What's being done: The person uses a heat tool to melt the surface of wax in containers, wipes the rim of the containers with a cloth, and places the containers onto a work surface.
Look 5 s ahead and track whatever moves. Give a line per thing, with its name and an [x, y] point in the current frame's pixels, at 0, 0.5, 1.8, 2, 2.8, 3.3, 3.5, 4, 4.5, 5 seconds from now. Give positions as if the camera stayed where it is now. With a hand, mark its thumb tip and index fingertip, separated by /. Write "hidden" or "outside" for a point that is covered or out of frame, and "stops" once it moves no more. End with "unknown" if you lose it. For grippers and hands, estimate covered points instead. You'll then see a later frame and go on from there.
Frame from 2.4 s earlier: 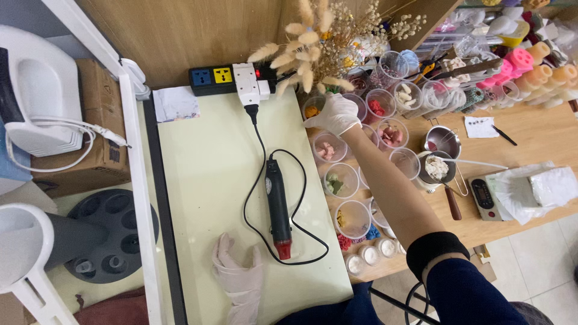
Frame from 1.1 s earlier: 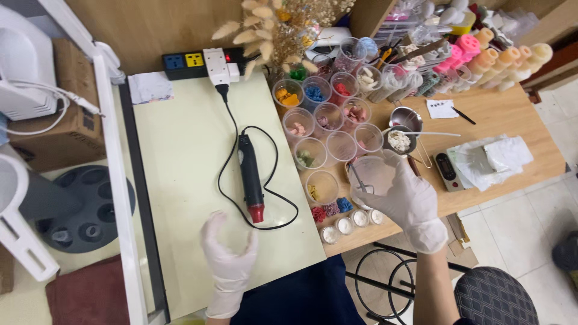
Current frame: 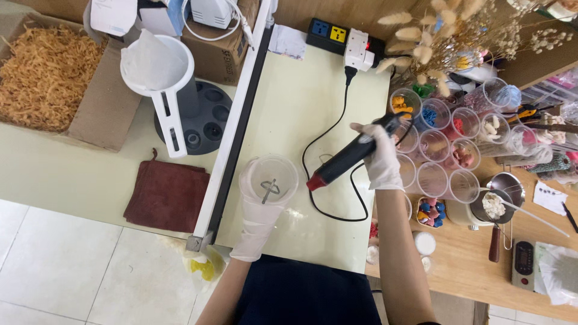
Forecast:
black heat gun with red nozzle: [355, 152] [374, 165] [362, 167] [365, 167] [369, 169] [372, 170] [374, 169] [375, 169] [374, 167] [376, 165]
clear plastic cup with metal beater: [273, 181] [280, 182] [282, 182] stops
left hand: [293, 191]/[260, 163] [300, 189]/[263, 165] [296, 191]/[282, 172] stops
right hand: [370, 126]/[370, 125] [435, 137]/[406, 137] [408, 147]/[399, 151] [411, 150]/[403, 154] [413, 150]/[407, 155] [416, 150]/[407, 153] [417, 149]/[411, 148] [417, 149]/[411, 147] [418, 146]/[411, 145] [420, 143]/[411, 139]

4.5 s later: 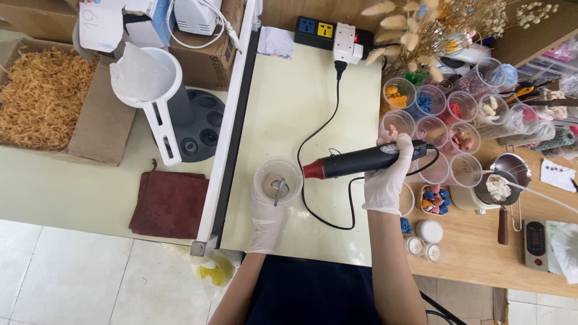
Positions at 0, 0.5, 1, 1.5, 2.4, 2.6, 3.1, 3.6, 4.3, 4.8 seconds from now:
black heat gun with red nozzle: [363, 161] [365, 158] [366, 161] [362, 161] [359, 162] [359, 159] [363, 163] [349, 169] [329, 175] [338, 169]
left hand: [287, 190]/[273, 175] [287, 189]/[272, 174] [285, 189]/[269, 173] [280, 188]/[263, 172] stops
right hand: [403, 136]/[397, 135] [404, 133]/[396, 130] [404, 134]/[396, 133] [401, 134]/[397, 137] [400, 137]/[392, 141] [400, 136]/[392, 140] [399, 136]/[397, 139] [372, 152]/[390, 137] [329, 163]/[348, 152] [344, 154]/[366, 139]

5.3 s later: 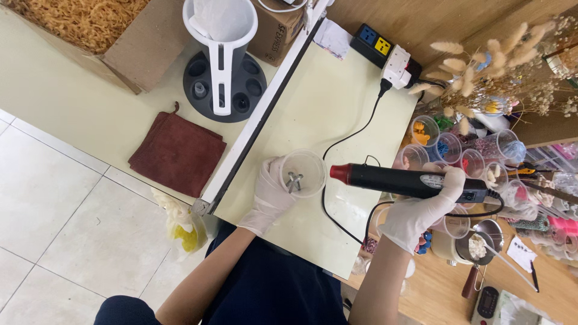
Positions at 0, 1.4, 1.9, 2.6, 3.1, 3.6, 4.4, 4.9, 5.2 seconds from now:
black heat gun with red nozzle: [405, 182] [394, 182] [394, 181] [395, 184] [400, 183] [396, 182] [394, 187] stops
left hand: [296, 182]/[286, 158] [313, 188]/[287, 152] [306, 185]/[285, 152] [304, 185]/[286, 153] [305, 186]/[285, 152] [310, 186]/[278, 149] stops
right hand: [457, 168]/[447, 171] [443, 175]/[429, 177] [444, 173]/[431, 174] [446, 176]/[433, 177] [449, 180]/[435, 176] [446, 177]/[432, 178] [447, 180]/[432, 179] stops

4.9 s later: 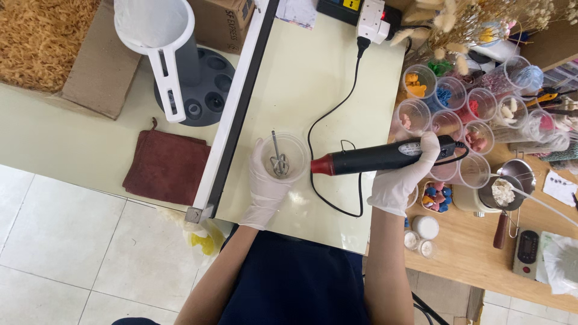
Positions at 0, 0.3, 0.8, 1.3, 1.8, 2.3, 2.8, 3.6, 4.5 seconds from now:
black heat gun with red nozzle: [381, 157] [381, 155] [384, 153] [394, 160] [374, 162] [369, 163] [362, 164] [381, 154] [387, 151]
right hand: [433, 136]/[420, 137] [434, 136]/[421, 138] [433, 138]/[421, 139] [420, 148]/[444, 135] [371, 152]/[402, 139] [359, 153]/[395, 136] [349, 153]/[379, 143] [396, 134]/[415, 128] [413, 133]/[431, 126]

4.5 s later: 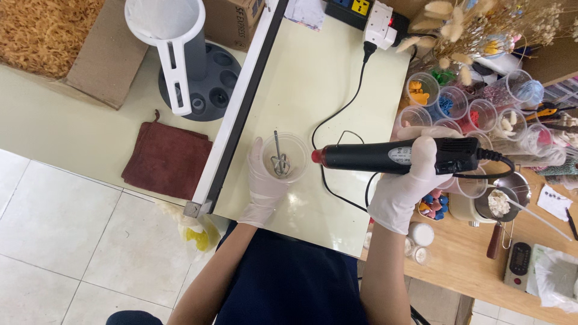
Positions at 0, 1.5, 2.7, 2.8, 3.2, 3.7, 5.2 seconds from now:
black heat gun with red nozzle: [395, 156] [362, 155] [389, 151] [389, 155] [387, 150] [386, 148] [392, 155]
right hand: [422, 140]/[440, 134] [353, 142]/[382, 129] [437, 127]/[426, 131] [435, 125]/[427, 131] [436, 125]/[426, 131] [433, 120]/[425, 124] [438, 139]/[428, 145]

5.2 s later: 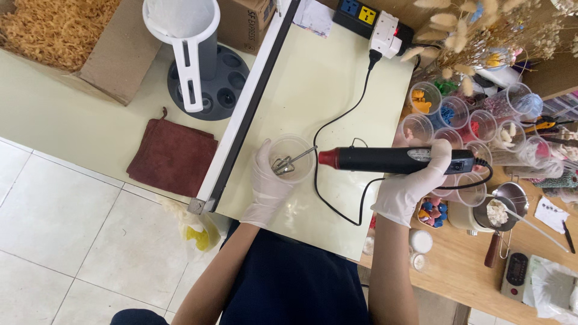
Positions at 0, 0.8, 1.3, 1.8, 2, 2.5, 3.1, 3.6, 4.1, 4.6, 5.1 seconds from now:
clear plastic cup with metal beater: [291, 160] [290, 158] [293, 157] [291, 157] [292, 156] [293, 156] [299, 154] stops
left hand: [300, 172]/[267, 141] [301, 172]/[266, 142] [307, 171]/[267, 139] [309, 172]/[269, 138] [310, 176]/[265, 141] [318, 179]/[272, 138] [310, 177]/[281, 134] [315, 176]/[282, 134] [311, 178]/[290, 130] stops
right hand: [439, 145]/[429, 151] [442, 146]/[432, 149] [444, 143]/[434, 146] [439, 140]/[432, 139] [441, 137]/[432, 141] [441, 136]/[431, 135] [439, 140]/[430, 142] [440, 138]/[430, 140] [445, 138]/[433, 142] stops

